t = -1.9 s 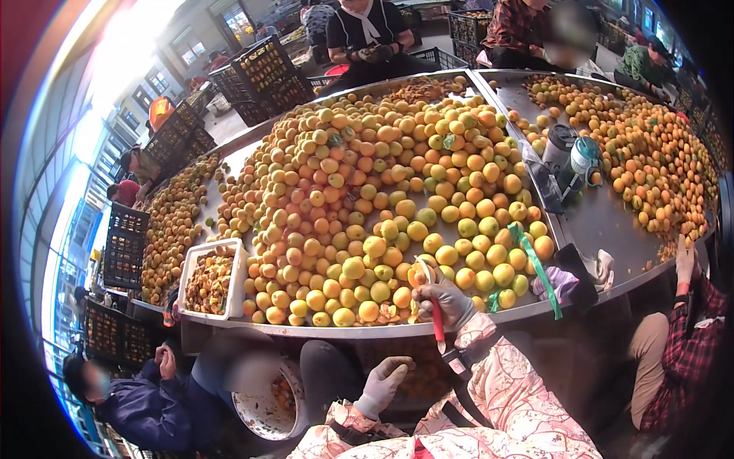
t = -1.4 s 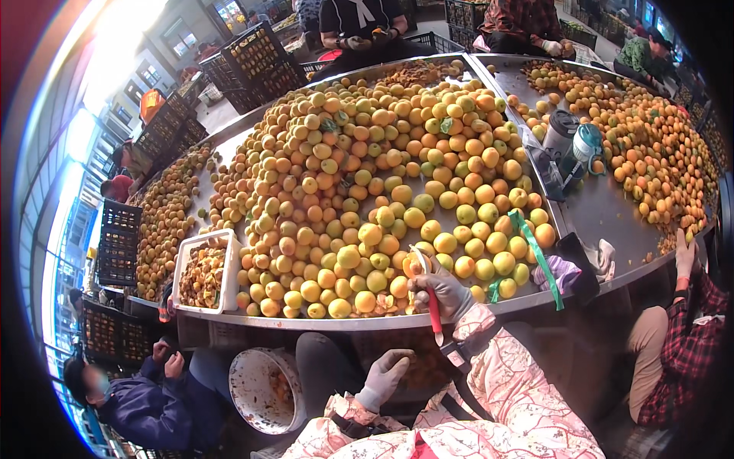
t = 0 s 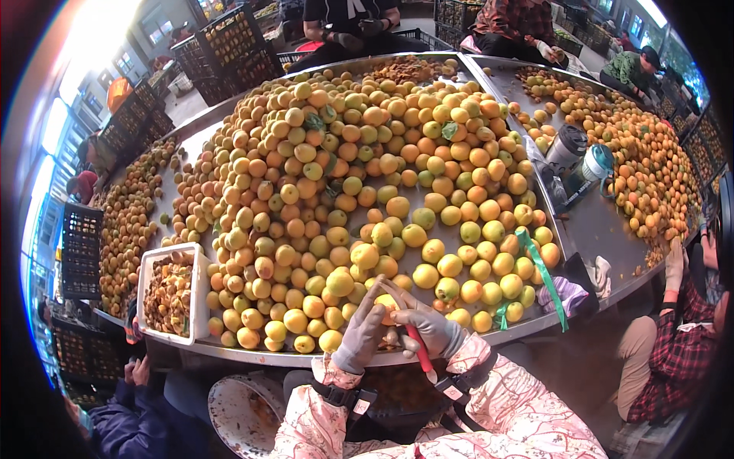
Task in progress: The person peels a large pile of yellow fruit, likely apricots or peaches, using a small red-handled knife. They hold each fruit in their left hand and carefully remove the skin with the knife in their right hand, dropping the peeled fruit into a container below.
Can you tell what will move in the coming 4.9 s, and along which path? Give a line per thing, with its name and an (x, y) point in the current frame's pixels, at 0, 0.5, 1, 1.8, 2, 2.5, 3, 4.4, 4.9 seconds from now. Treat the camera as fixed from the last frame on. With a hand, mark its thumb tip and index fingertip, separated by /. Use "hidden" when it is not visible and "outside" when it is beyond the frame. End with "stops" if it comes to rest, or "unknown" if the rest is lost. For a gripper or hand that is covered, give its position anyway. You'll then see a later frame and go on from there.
red-handled curved knife: (413, 333) (408, 331) (425, 305) (457, 167) (464, 153) (489, 128) (516, 108) (448, 284) (447, 282)
cut apricot half: (387, 308) (370, 308) (369, 308) (374, 314) (375, 314) (378, 316) (377, 317) (401, 329) (398, 331)
left hand: (380, 308)/(383, 285) (368, 307)/(380, 295) (366, 304)/(376, 297) (373, 308)/(385, 302) (373, 307)/(386, 301) (376, 309)/(389, 305) (375, 309)/(389, 307) (402, 323)/(417, 312) (401, 327)/(415, 318)
right hand: (396, 317)/(383, 290) (392, 313)/(376, 304) (412, 280)/(399, 272) (490, 139)/(477, 67) (476, 121)/(488, 43) (526, 102)/(479, 72) (545, 60)/(515, 48) (450, 261)/(455, 239) (437, 267)/(444, 243)

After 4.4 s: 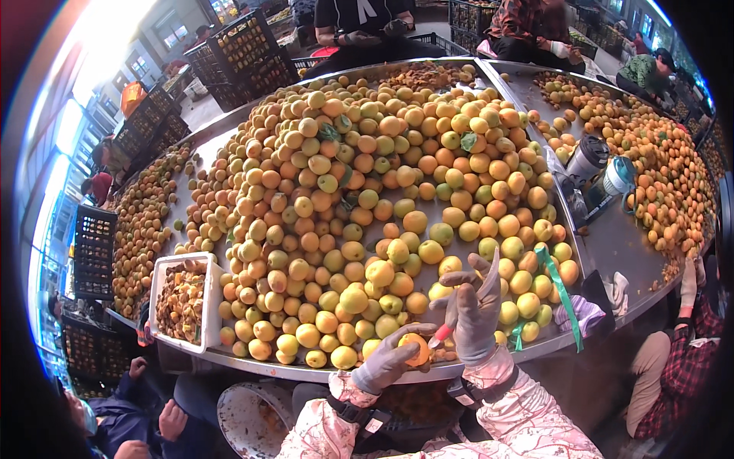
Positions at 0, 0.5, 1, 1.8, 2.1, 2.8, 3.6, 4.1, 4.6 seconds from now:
red-handled curved knife: (463, 308) (463, 305) (445, 314) (453, 313) (456, 309) (458, 313) (444, 345) (450, 341) (447, 324)
cut apricot half: (414, 349) (411, 351) (387, 332) (384, 330) (386, 331) (373, 325) (379, 332) (388, 338) (382, 339)
left hand: (415, 344)/(431, 332) (414, 348)/(429, 337) (387, 325)/(397, 313) (370, 316)/(388, 309) (378, 319)/(393, 311) (350, 308)/(376, 306) (383, 331)/(374, 307) (377, 325)/(385, 318) (384, 330)/(378, 309)
right hand: (466, 284)/(472, 259) (453, 291)/(461, 264) (420, 311)/(413, 299) (430, 307)/(420, 305) (441, 294)/(424, 298) (449, 297)/(426, 302) (413, 342)/(403, 336) (419, 337)/(407, 336) (426, 317)/(409, 325)

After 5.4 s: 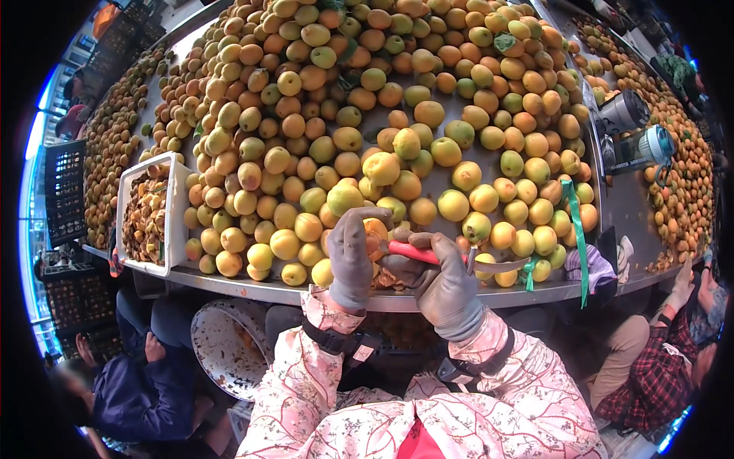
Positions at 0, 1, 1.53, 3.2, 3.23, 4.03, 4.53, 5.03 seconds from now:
red-handled curved knife: (453, 259) (471, 246) (510, 252) (441, 269) (436, 272) (408, 285) (469, 261) (465, 263)
cut apricot half: (373, 239) (390, 214) (396, 230) (385, 251) (387, 251) (385, 262) (395, 324) hidden
left hand: (356, 220)/(379, 215) (392, 225)/(391, 190) (409, 251)/(395, 203) (398, 257)/(398, 230) (400, 260)/(399, 232) (397, 283)/(404, 253) (408, 336)/(410, 315) (415, 355)/(409, 327)
right hand: (439, 238)/(414, 240) (473, 222)/(444, 225) (516, 228)/(487, 220) (410, 271)/(415, 247) (408, 272)/(413, 245) (403, 280)/(401, 262) (449, 255)/(455, 246) (448, 262)/(453, 251)

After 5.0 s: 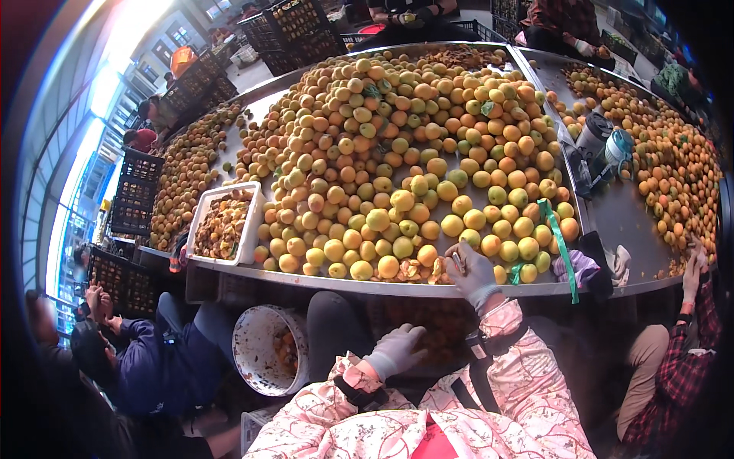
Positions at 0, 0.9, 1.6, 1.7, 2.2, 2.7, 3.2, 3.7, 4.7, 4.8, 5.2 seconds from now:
red-handled curved knife: (460, 264) (469, 262) (471, 260) (471, 259) (472, 256) (474, 256) (472, 258) (474, 255) (426, 226) (420, 229) (415, 235)
whole yellow-orange apricot: (296, 247) (296, 247) (296, 247) (296, 247) (296, 247) (296, 247) (296, 248) (292, 234) (391, 227) (394, 228) (392, 235)
left hand: (426, 354)/(422, 330) (391, 331)/(394, 318) (415, 338)/(419, 326) (415, 339)/(420, 327) (415, 339)/(419, 326) (350, 294)/(350, 281) (302, 253)/(293, 236) (298, 235)/(293, 228) (376, 226)/(391, 219) (377, 227)/(393, 220) (377, 227)/(396, 222)
right hand: (447, 261)/(451, 256) (452, 256)/(452, 256) (452, 252)/(454, 251) (450, 254)/(453, 253) (449, 248)/(451, 246) (450, 246)/(451, 244) (448, 249)/(450, 245) (450, 245)/(451, 242) (421, 242)/(422, 245) (415, 244)/(421, 246) (410, 251)/(420, 249)

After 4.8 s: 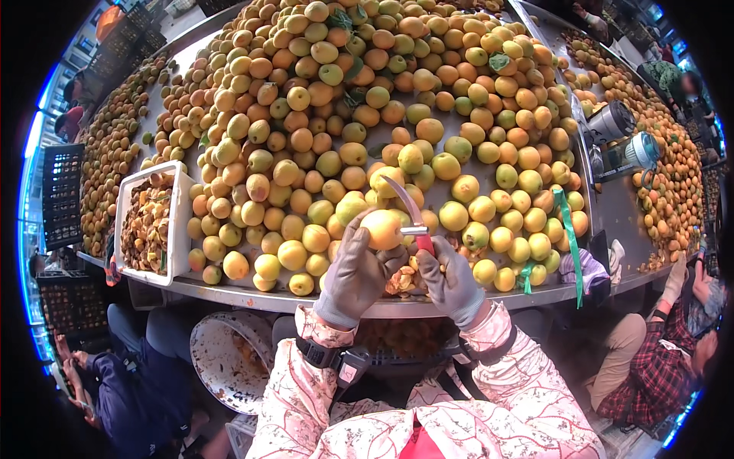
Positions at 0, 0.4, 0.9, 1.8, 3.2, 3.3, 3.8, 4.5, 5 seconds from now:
red-handled curved knife: (419, 229) (410, 235) (406, 240) (431, 223) (434, 234) (437, 235) (441, 249) (414, 287) (415, 286)
whole yellow-orange apricot: (382, 229) (381, 241) (379, 242) (377, 229) (381, 242) (381, 243) (373, 226) (365, 259) (364, 260)
left hand: (359, 230)/(377, 213) (358, 232)/(383, 217) (375, 238)/(383, 223) (345, 220)/(385, 210) (361, 236)/(391, 228) (360, 233)/(386, 225) (376, 237)/(378, 205) (371, 282)/(381, 229) (369, 284)/(378, 233)
right hand: (416, 255)/(418, 250) (408, 262)/(416, 253) (401, 265)/(414, 256) (446, 237)/(424, 265) (429, 259)/(433, 241) (432, 259)/(433, 242) (434, 268)/(436, 248) (421, 305)/(421, 281) (418, 305)/(420, 284)

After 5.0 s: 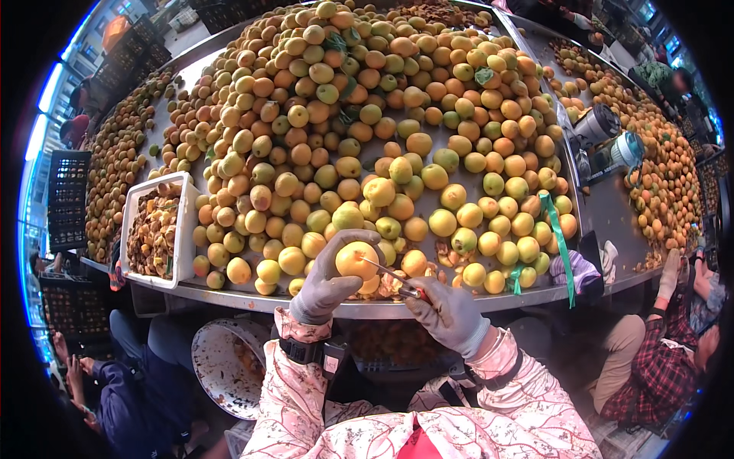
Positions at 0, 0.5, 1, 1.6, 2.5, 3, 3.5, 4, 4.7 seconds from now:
red-handled curved knife: (405, 287) (395, 276) (406, 271) (401, 269) (407, 261) (402, 262) (405, 254) (400, 261) (394, 263)
whole yellow-orange apricot: (357, 262) (362, 254) (366, 245) (371, 240) (387, 239) (378, 246) (386, 235) (388, 232) (374, 240)
left hand: (361, 283)/(370, 238) (356, 259)/(376, 226) (365, 253)/(376, 220) (365, 239)/(384, 216) (373, 234)/(400, 228) (374, 241)/(388, 229) (390, 239)/(390, 224) (367, 229)/(407, 231) (367, 229)/(380, 233)
right hand: (408, 304)/(410, 285) (393, 299)/(399, 279) (398, 286)/(401, 282) (394, 278)/(389, 282) (393, 268)/(390, 274) (393, 270)/(389, 278) (395, 264)/(399, 273) (388, 273)/(397, 270) (385, 276)/(398, 273)

